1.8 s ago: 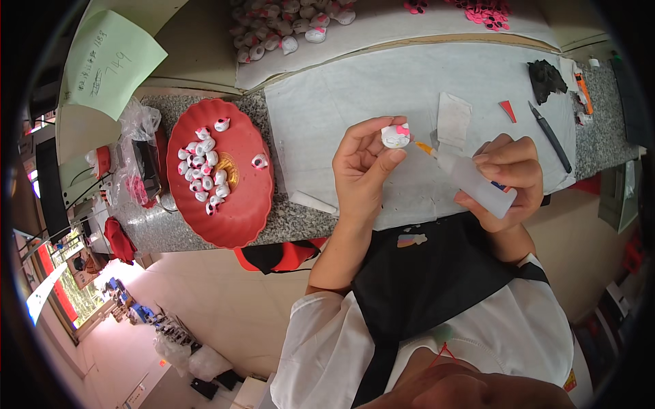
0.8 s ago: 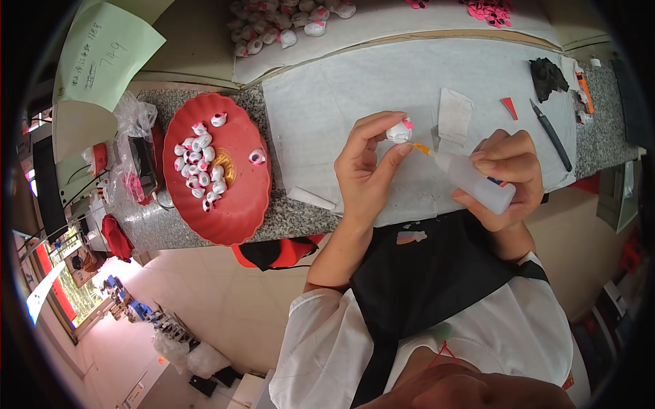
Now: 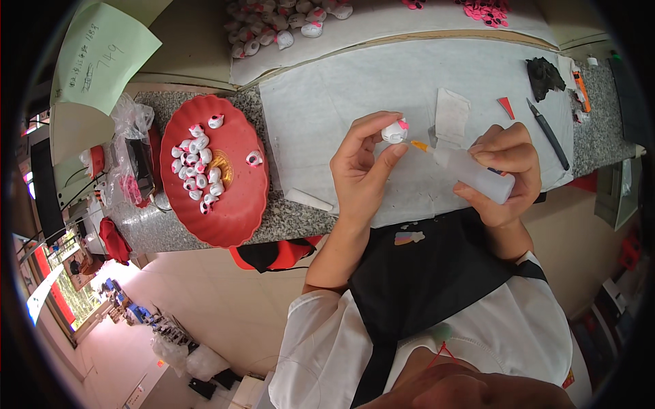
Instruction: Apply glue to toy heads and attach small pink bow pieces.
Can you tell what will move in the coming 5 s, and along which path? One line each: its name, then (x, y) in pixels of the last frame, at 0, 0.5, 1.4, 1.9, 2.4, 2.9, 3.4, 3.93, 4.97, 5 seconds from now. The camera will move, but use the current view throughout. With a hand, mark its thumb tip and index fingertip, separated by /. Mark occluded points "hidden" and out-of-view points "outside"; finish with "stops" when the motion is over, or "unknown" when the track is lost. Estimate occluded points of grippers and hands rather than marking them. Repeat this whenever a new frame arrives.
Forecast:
translucent glue bottle with orange nozzle: (472, 173) (472, 25) (458, 132) (450, 135) (448, 138) (454, 136) (450, 133) (447, 126) (480, 113) (482, 113)
white toy cat head: (395, 132) (381, 128) (399, 127) (400, 132) (410, 143) (416, 144) (411, 137) (399, 130) hidden hidden
small pink and black piece: hidden hidden (407, 143) (404, 139) (413, 153) (418, 154) (410, 145) (404, 138) hidden hidden
left hand: (405, 148)/(390, 115) (393, 145)/(371, 114) (403, 142)/(395, 115) (407, 150)/(396, 121) (406, 158)/(403, 135) (410, 160)/(411, 134) (408, 153)/(405, 125) (395, 141)/(393, 119) (307, 62)/(299, 45) (331, 40)/(327, 22)
right hand: (448, 190)/(485, 160) (454, 37)/(454, 24) (424, 143)/(424, 135) (417, 142)/(422, 135) (417, 159)/(412, 132) (423, 163)/(420, 137) (421, 150)/(410, 125) (420, 146)/(411, 124) (461, 111)/(462, 82) (462, 111)/(464, 81)

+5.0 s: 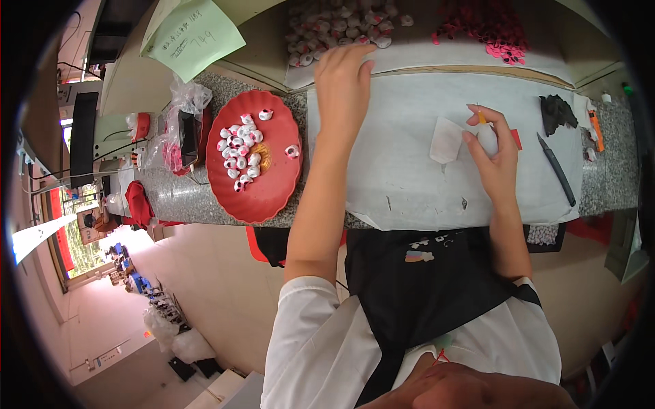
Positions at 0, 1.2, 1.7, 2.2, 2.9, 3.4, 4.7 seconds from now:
translucent glue bottle with orange nozzle: (487, 138) (502, 139) (468, 172) (464, 178) (466, 176) (465, 178) (471, 53)
white toy cat head: hidden (409, 125) (405, 138) (409, 142) (412, 143) (409, 142) (399, 139)
left hand: (372, 65)/(370, 50) (417, 138)/(414, 120) (412, 151)/(400, 123) (416, 156)/(406, 126) (418, 160)/(409, 129) (416, 157)/(407, 127) (409, 153)/(396, 127)
right hand: (470, 136)/(474, 110) (499, 150)/(505, 127) (447, 193)/(479, 162) (441, 198)/(473, 166) (441, 193)/(474, 164) (442, 195)/(473, 165) (458, 65)/(457, 49)

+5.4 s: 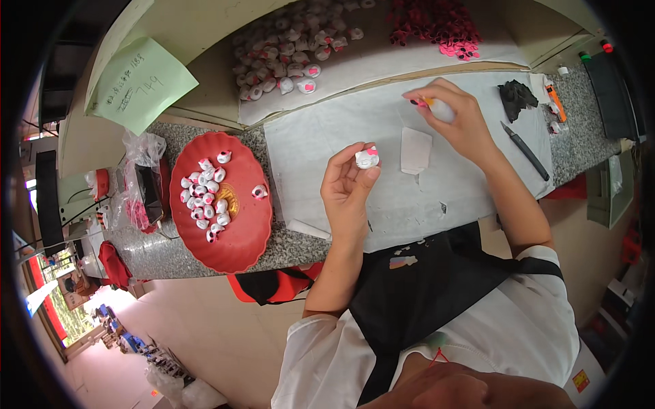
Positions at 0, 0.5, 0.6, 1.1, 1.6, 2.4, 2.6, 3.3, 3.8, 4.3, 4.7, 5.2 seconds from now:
translucent glue bottle with orange nozzle: (441, 109) (438, 161) (434, 162) (431, 164) (436, 166) (438, 171) (435, 166) (433, 149) (473, 155) (449, 187) stops
white toy cat head: (366, 157) (385, 160) (386, 162) (392, 169) (404, 176) (406, 181) (363, 177) (233, 203) stops
white toy cat head: (307, 86) (307, 86) (307, 86) (307, 86) (307, 86) (307, 86) (307, 86) (324, 95) (377, 155) (381, 159) stops
small pink and black piece: (418, 102) (396, 171) (392, 169) (397, 177) (403, 185) hidden hidden hidden hidden hidden hidden hidden
left hand: (377, 169)/(361, 146) (390, 172)/(383, 148) (391, 171)/(383, 149) (392, 181)/(387, 157) (400, 188)/(401, 168) (403, 192)/(401, 172) (374, 187)/(364, 171) (331, 102)/(329, 89) (385, 168)/(377, 146) (388, 175)/(373, 145) stops
right hand: (424, 109)/(420, 98) (409, 173)/(410, 168) (406, 171)/(408, 166) (402, 182)/(401, 157) (410, 191)/(404, 165) (413, 192)/(408, 171) (410, 185)/(400, 151) (436, 161)/(423, 134) (469, 164)/(480, 137) (429, 209)/(459, 175) stops

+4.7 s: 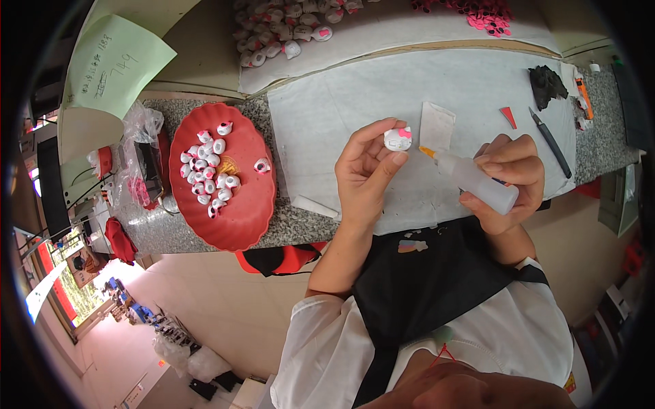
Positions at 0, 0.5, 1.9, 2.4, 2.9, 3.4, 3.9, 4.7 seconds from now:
translucent glue bottle with orange nozzle: (476, 181) (473, 182) (463, 18) (483, 80) (459, 141) (451, 147) (454, 145) (459, 144)
white toy cat head: (397, 139) (400, 140) (385, 134) (388, 135) (409, 138) (415, 151) (420, 150) (415, 158)
small pink and black piece: hidden hidden hidden (437, 83) (413, 145) (416, 160) (418, 159) hidden
left hand: (405, 156)/(391, 122) (407, 156)/(393, 122) (393, 149)/(373, 116) (397, 151)/(381, 119) (411, 153)/(405, 125) (411, 165)/(408, 140) (415, 164)/(413, 138) (424, 170)/(423, 148)
right hand: (451, 202)/(491, 170) (446, 204)/(488, 171) (447, 26)/(447, 8) (450, 87)/(451, 84) (426, 147)/(431, 144) (421, 168)/(417, 142) (426, 166)/(422, 140) (432, 161)/(425, 137)

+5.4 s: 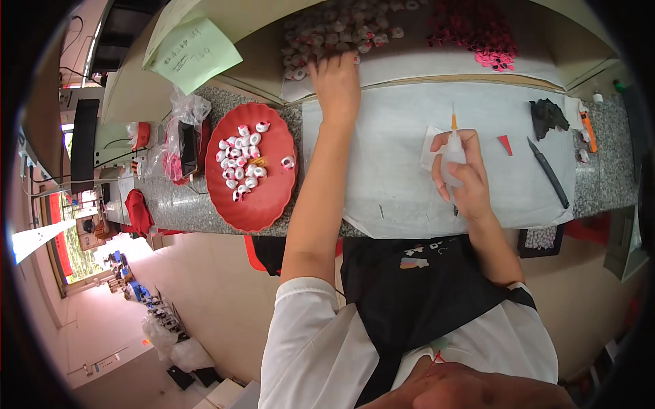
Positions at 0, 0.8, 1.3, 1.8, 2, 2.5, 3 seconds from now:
translucent glue bottle with orange nozzle: (453, 158) (479, 153) (454, 177) (453, 179) (451, 179) (446, 181) (452, 180)
white toy cat head: (336, 149) (266, 144) stops
white toy cat head: (373, 92) (398, 145) (397, 148) (399, 149) stops
left hand: (353, 67)/(352, 56) (404, 159)/(396, 131) (404, 163)/(394, 133) unknown
right hand: (454, 162)/(453, 140) (473, 162)/(488, 139) (437, 194)/(463, 164) (435, 197)/(463, 168) (432, 196)/(462, 168) (427, 200)/(456, 169) (434, 195)/(460, 166)

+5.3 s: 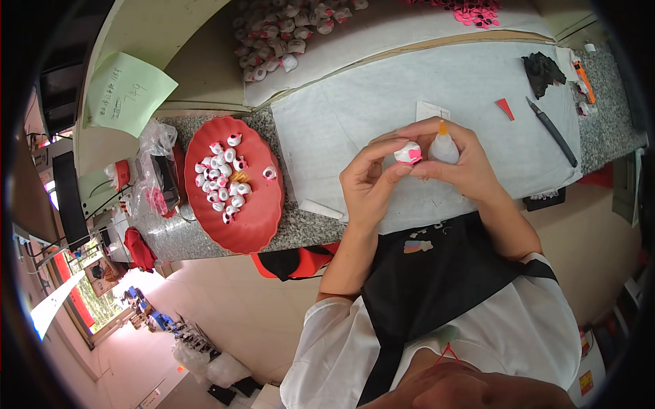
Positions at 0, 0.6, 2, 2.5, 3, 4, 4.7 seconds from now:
translucent glue bottle with orange nozzle: (444, 147) (450, 143) (461, 131) (449, 133) (488, 124) (459, 172) (455, 175)
white toy cat head: (408, 153) (416, 154) hidden (243, 141) stops
white toy cat head: hidden hidden hidden (372, 36) (382, 134) (385, 137) (389, 139)
left hand: (406, 164)/(399, 140) (414, 168)/(411, 145) (325, 74)/(316, 54) (380, 44)/(379, 26) (388, 147)/(377, 122) (392, 152)/(374, 120) (398, 154)/(378, 122)
right hand: (415, 169)/(411, 141) (423, 168)/(420, 143) (435, 141)/(426, 120) (443, 150)/(437, 119) (480, 138)/(493, 109) (436, 195)/(464, 157) (431, 196)/(460, 160)

